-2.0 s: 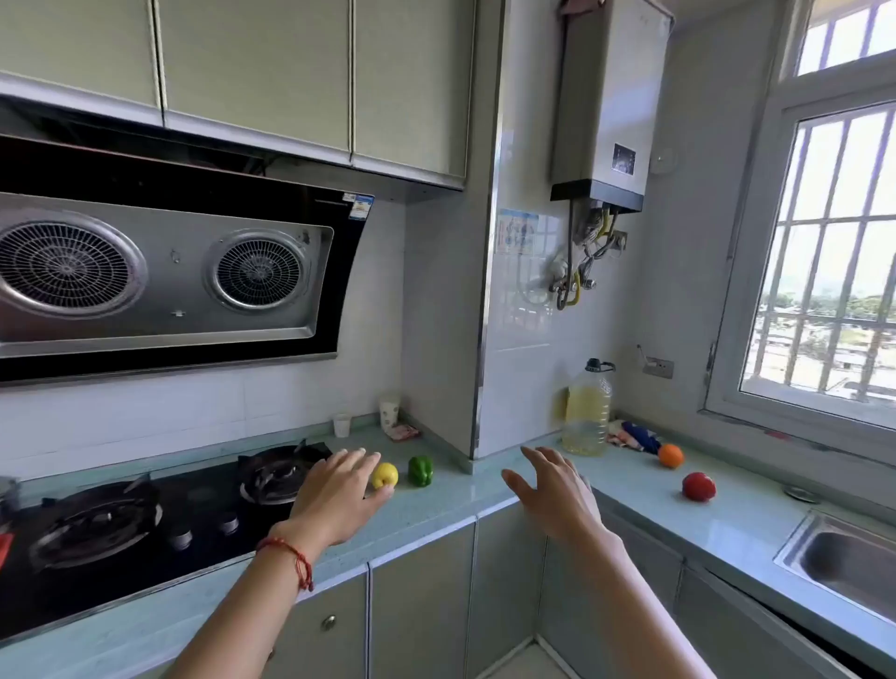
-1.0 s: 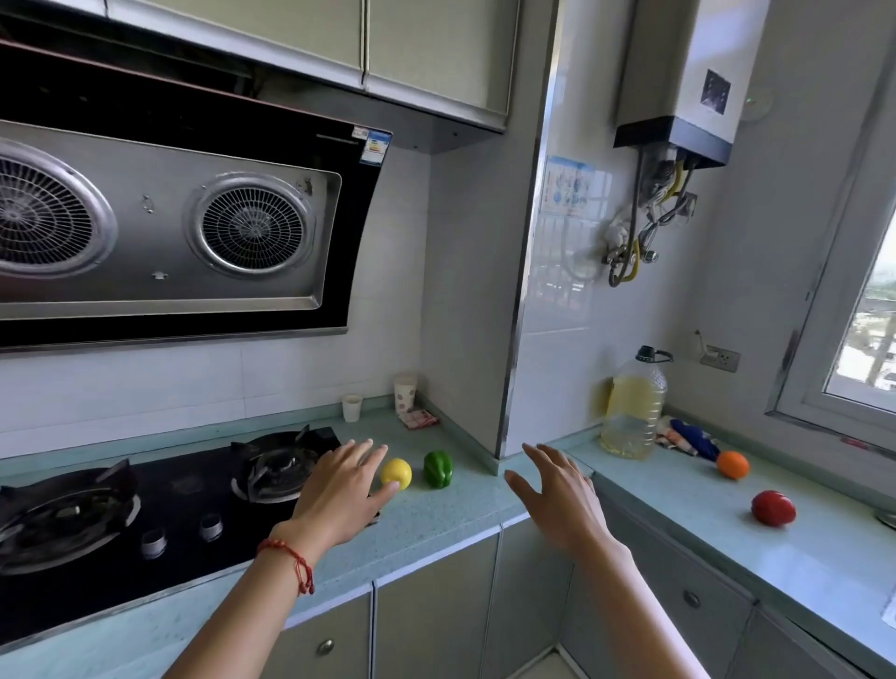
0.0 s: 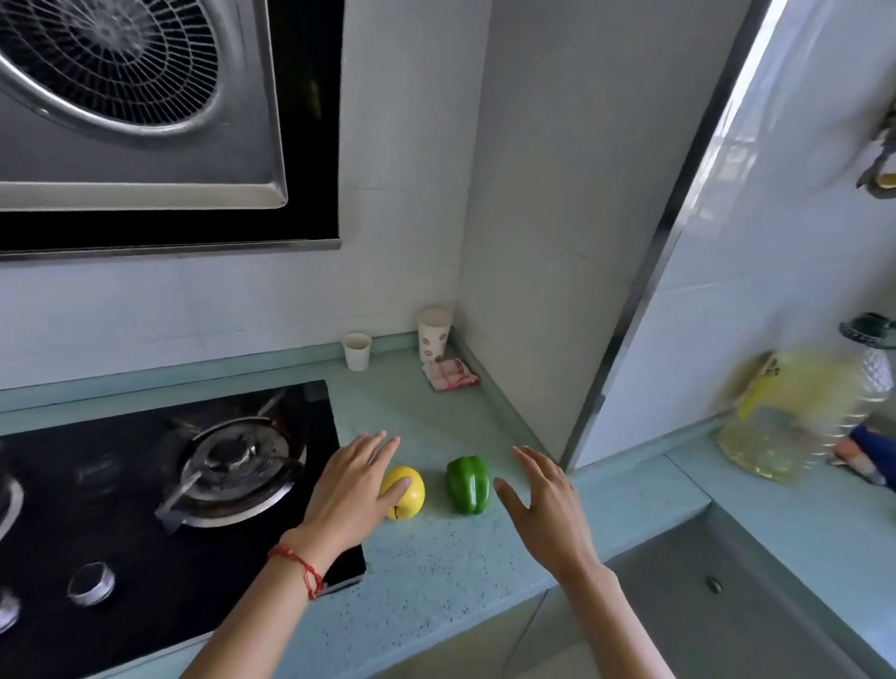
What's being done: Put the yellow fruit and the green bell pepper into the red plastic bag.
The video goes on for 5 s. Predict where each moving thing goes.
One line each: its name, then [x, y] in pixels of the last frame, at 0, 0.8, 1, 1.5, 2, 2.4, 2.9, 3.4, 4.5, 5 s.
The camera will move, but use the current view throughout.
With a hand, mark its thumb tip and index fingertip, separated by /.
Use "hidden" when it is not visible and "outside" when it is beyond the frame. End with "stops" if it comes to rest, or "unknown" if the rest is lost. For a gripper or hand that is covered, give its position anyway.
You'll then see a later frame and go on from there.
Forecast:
yellow apple: [405, 493] [404, 490] [405, 487] [398, 466] [333, 461] [279, 509] outside outside hidden hidden
green bell pepper: [468, 484] [468, 482] [467, 484] [466, 477] [425, 451] [382, 453] [274, 568] outside hidden hidden
left hand: [408, 476]/[395, 426] [412, 475]/[379, 474] [416, 470]/[398, 478] [409, 449]/[392, 460] [338, 451]/[324, 449] [277, 497]/[257, 500] outside outside unknown
right hand: [494, 474]/[511, 438] [453, 468]/[484, 455] [449, 475]/[481, 459] [454, 466]/[471, 462] [425, 440]/[429, 434] [381, 443]/[378, 438] [265, 565]/[262, 556] outside unknown

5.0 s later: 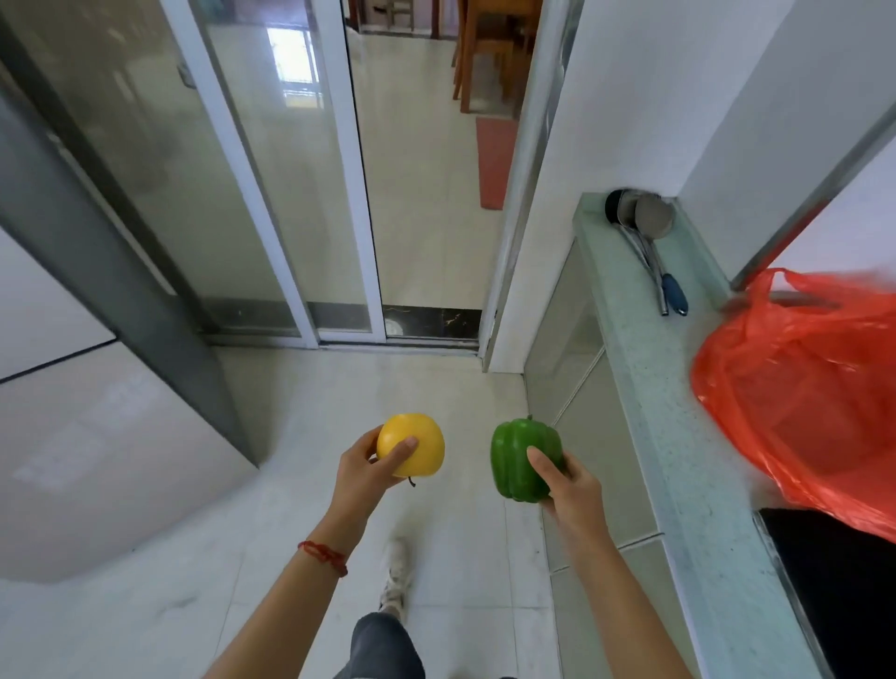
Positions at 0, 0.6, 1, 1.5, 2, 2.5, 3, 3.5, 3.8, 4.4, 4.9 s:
yellow apple: [412, 445] [450, 313] [526, 312] [644, 362] [741, 354] [822, 344] [861, 357] [858, 365] stops
green bell pepper: [526, 459] [533, 343] [602, 357] [722, 434] [813, 429] [882, 395] [891, 417] [887, 422] [887, 416] [870, 406] [870, 406]
left hand: [411, 437]/[399, 423] [451, 305]/[445, 296] [528, 305]/[525, 298] [655, 352]/[646, 345] [759, 344]/[745, 337] [835, 335]/[830, 335] [894, 346]/[857, 357] [893, 355]/[853, 363] [890, 356]/[850, 359] [842, 359]/[842, 353] [810, 423]/[825, 426]
right hand: [526, 449]/[533, 440] [532, 329]/[540, 331] [604, 343]/[613, 349] [735, 422]/[743, 433] [829, 423]/[825, 429] outside outside outside outside [875, 397]/outside [816, 500]/[856, 548]

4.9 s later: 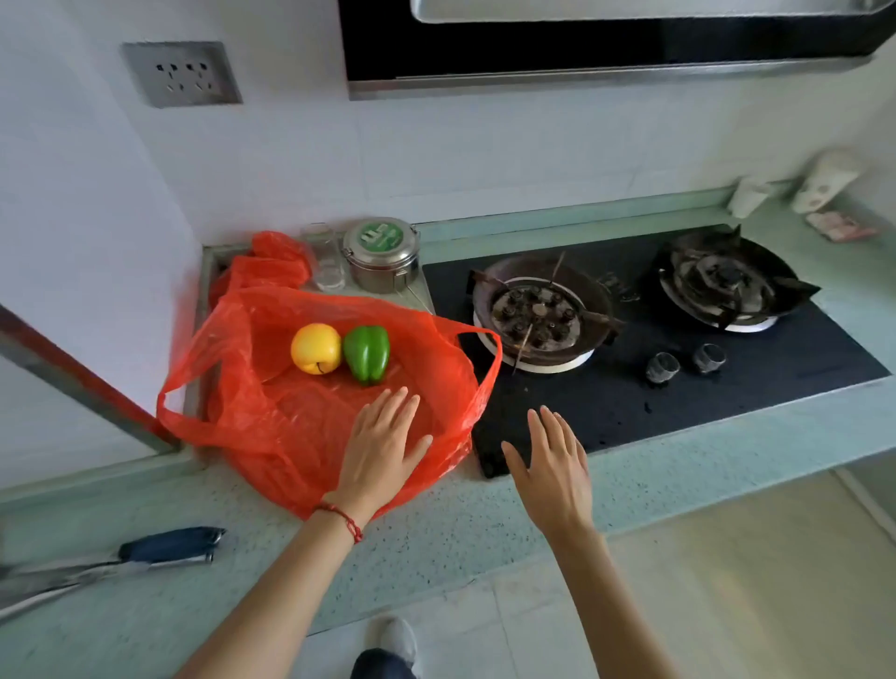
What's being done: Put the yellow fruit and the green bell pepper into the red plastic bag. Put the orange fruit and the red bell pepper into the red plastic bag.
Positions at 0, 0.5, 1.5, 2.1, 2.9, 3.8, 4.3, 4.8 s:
left hand: [428, 436]/[413, 410] [657, 535]/[634, 491] outside outside outside outside outside outside
right hand: [506, 448]/[532, 424] [752, 601]/[772, 590] outside outside outside outside outside outside

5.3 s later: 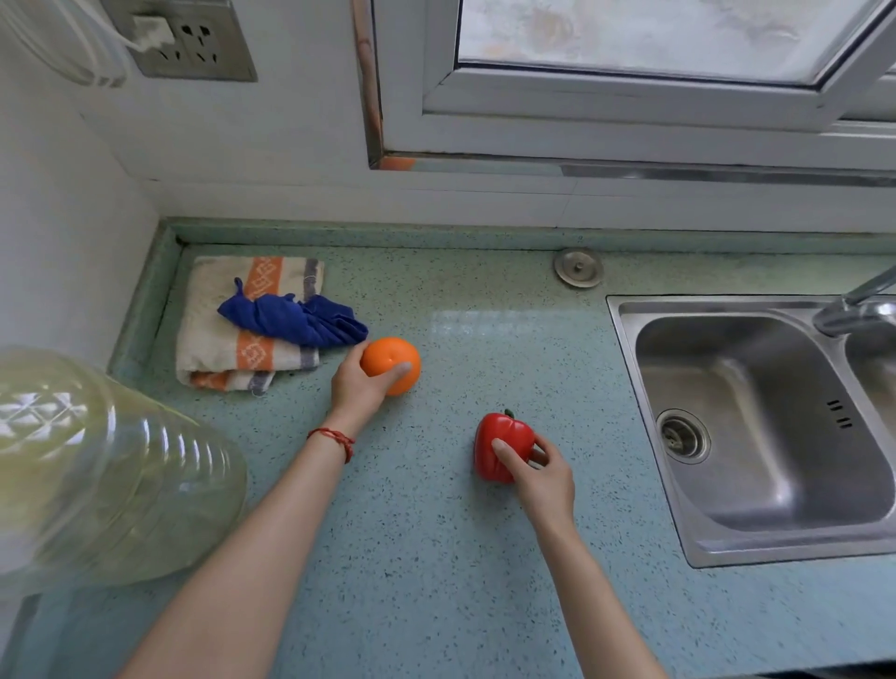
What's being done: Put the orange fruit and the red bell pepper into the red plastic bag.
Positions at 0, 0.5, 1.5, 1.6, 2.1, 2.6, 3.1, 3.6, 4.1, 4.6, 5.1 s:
orange: [391, 365] [376, 423] outside outside outside outside outside hidden hidden hidden hidden
red bell pepper: [504, 447] [488, 440] [357, 678] outside outside outside outside hidden hidden hidden hidden
left hand: [409, 361]/[371, 337] [389, 419]/[353, 397] outside outside outside unknown
right hand: [493, 440]/[524, 427] [478, 442]/[504, 414] outside/[343, 633] outside outside outside outside unknown

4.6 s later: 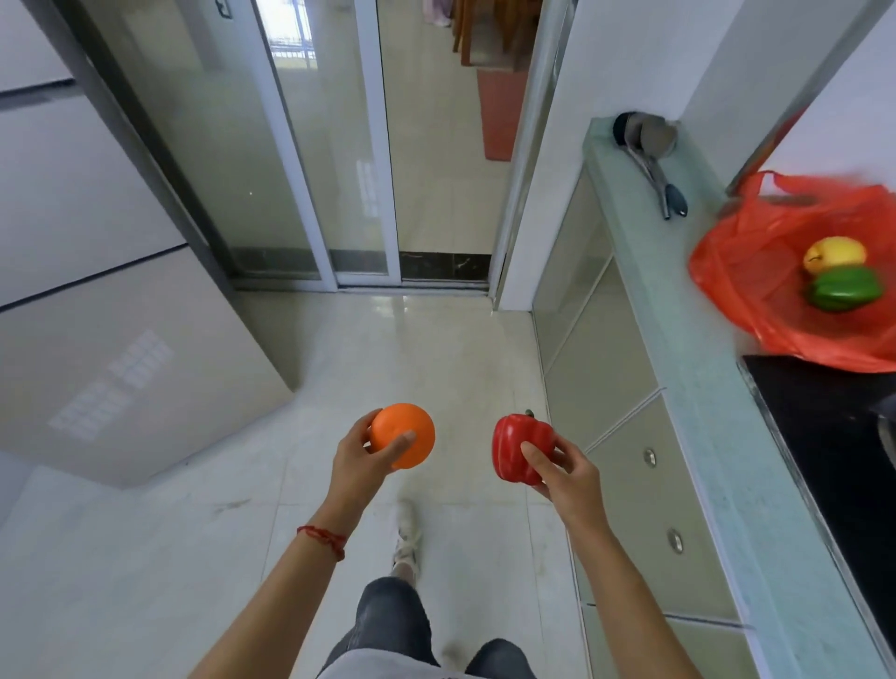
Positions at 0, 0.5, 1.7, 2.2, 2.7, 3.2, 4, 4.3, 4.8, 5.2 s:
orange: [402, 435] [407, 294] [551, 190] [621, 211] [691, 227] [755, 253] [781, 279] [777, 284] [782, 278] [787, 274]
red bell pepper: [522, 448] [502, 307] [602, 218] [646, 262] [737, 265] [800, 264] [806, 299] stops
left hand: [410, 431]/[386, 408] [411, 274]/[396, 263] [566, 160]/[556, 167] [632, 172]/[636, 194] [713, 190]/[708, 209] [774, 227]/[779, 226] [816, 252]/[803, 260] [808, 261]/[803, 261] [805, 256]/[813, 246] [802, 258]/[816, 262]
right hand: [521, 444]/[540, 429] [499, 298]/[517, 299] [603, 210]/[619, 221] [649, 254]/[663, 276] [741, 259]/[754, 276] [812, 244]/[813, 289] [819, 282]/[826, 325] [819, 282]/[827, 328] [828, 282]/[847, 322] [811, 294]/[844, 321]

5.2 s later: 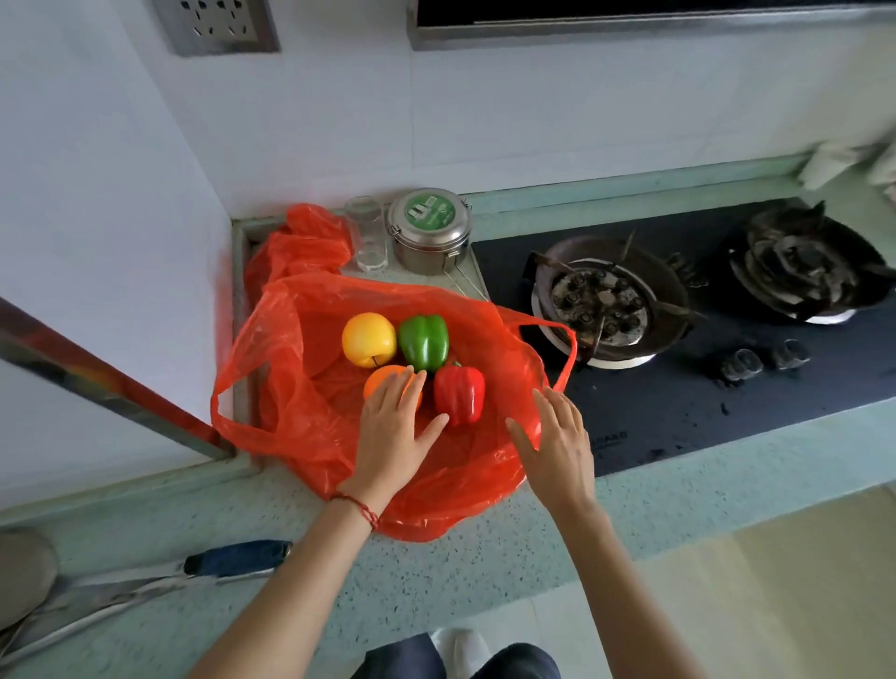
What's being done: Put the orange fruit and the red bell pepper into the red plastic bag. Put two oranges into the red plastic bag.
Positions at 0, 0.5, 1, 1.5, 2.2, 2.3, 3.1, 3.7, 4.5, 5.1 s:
left hand: [445, 412]/[421, 380] [600, 486]/[586, 443] outside/[842, 654] outside outside outside outside unknown
right hand: [509, 417]/[536, 387] [677, 527]/[716, 511] outside outside outside outside unknown

